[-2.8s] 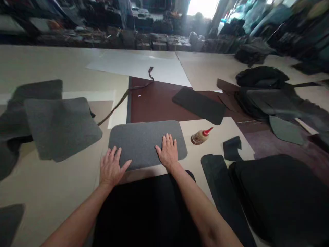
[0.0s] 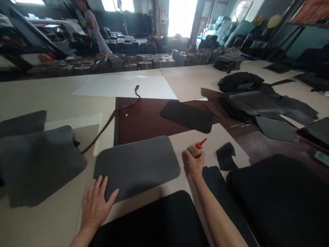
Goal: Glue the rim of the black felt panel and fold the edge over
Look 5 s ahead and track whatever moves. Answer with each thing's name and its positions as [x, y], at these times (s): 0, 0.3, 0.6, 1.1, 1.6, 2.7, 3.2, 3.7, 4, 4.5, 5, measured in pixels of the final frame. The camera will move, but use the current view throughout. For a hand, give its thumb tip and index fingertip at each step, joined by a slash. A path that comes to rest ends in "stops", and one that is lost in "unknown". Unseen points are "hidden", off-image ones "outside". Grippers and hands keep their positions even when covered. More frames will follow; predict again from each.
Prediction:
glue bottle with red nozzle: [195, 150] [213, 190] outside outside outside outside outside outside outside outside [107, 239]
left hand: [115, 190]/[106, 176] [115, 189]/[104, 177] [105, 193]/[90, 183] outside outside unknown
right hand: [188, 150]/[195, 148] [205, 197]/[213, 182] outside outside outside outside outside outside outside outside [105, 243]/[107, 235]

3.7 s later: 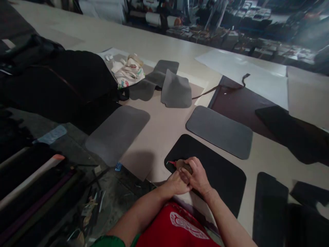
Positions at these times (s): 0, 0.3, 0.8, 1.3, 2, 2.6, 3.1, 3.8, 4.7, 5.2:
glue bottle with red nozzle: [184, 166] [186, 157] [195, 143] [205, 140] [239, 164] [271, 190] [267, 193] [263, 242] [216, 215] [191, 185]
left hand: [193, 184]/[195, 174] [194, 185]/[196, 174] [195, 185]/[197, 172] [194, 185]/[196, 172] [192, 182]/[197, 172] [190, 177]/[194, 169] [187, 168]/[191, 152] [188, 169]/[191, 152] [193, 158]/[191, 149] [197, 158]/[191, 150]
right hand: [183, 168]/[184, 165] [186, 159]/[187, 156] [194, 143]/[196, 140] [202, 140]/[205, 138] [237, 164]/[242, 163] [269, 189]/[275, 189] [267, 193]/[274, 193] [262, 243]/[268, 241] [218, 217]/[221, 214] [192, 188]/[194, 185]

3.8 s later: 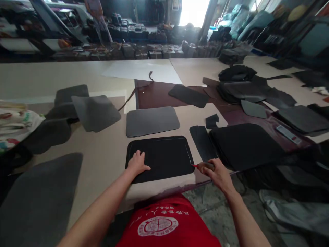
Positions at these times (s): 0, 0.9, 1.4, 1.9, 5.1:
glue bottle with red nozzle: [206, 167] [179, 179] [153, 178] [142, 178] [185, 111]
left hand: [149, 168]/[144, 153] [146, 156]/[143, 151] [148, 154]/[143, 151] [148, 152]/[144, 151] unknown
right hand: [205, 168]/[208, 164] [180, 180]/[181, 176] [155, 180]/[154, 175] [143, 180]/[143, 174] [200, 133]/[202, 133]

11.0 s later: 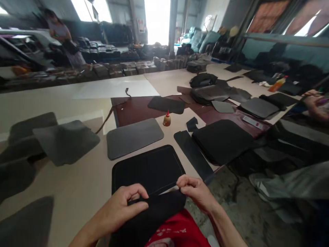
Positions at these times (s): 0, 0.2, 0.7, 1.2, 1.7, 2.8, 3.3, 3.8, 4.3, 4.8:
long dark fabric strip: [152, 213] [150, 214] [169, 198] [158, 199] [154, 205] [150, 191] [150, 192] [153, 189] [157, 188] [158, 188]
right hand: [182, 191]/[183, 188] [178, 205]/[174, 194] [176, 198]/[174, 194] [186, 175]/[186, 174] [188, 177]/[190, 179] [184, 168]/[185, 169] [183, 168]/[185, 170] [183, 168]/[186, 169] stops

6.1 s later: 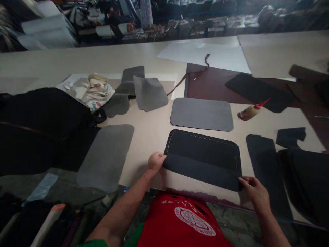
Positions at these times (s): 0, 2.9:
long dark fabric strip: [202, 172] [196, 164]
left hand: [165, 156]/[164, 158] [196, 187]/[196, 174]
right hand: [240, 178]/[243, 181] outside/[314, 186]

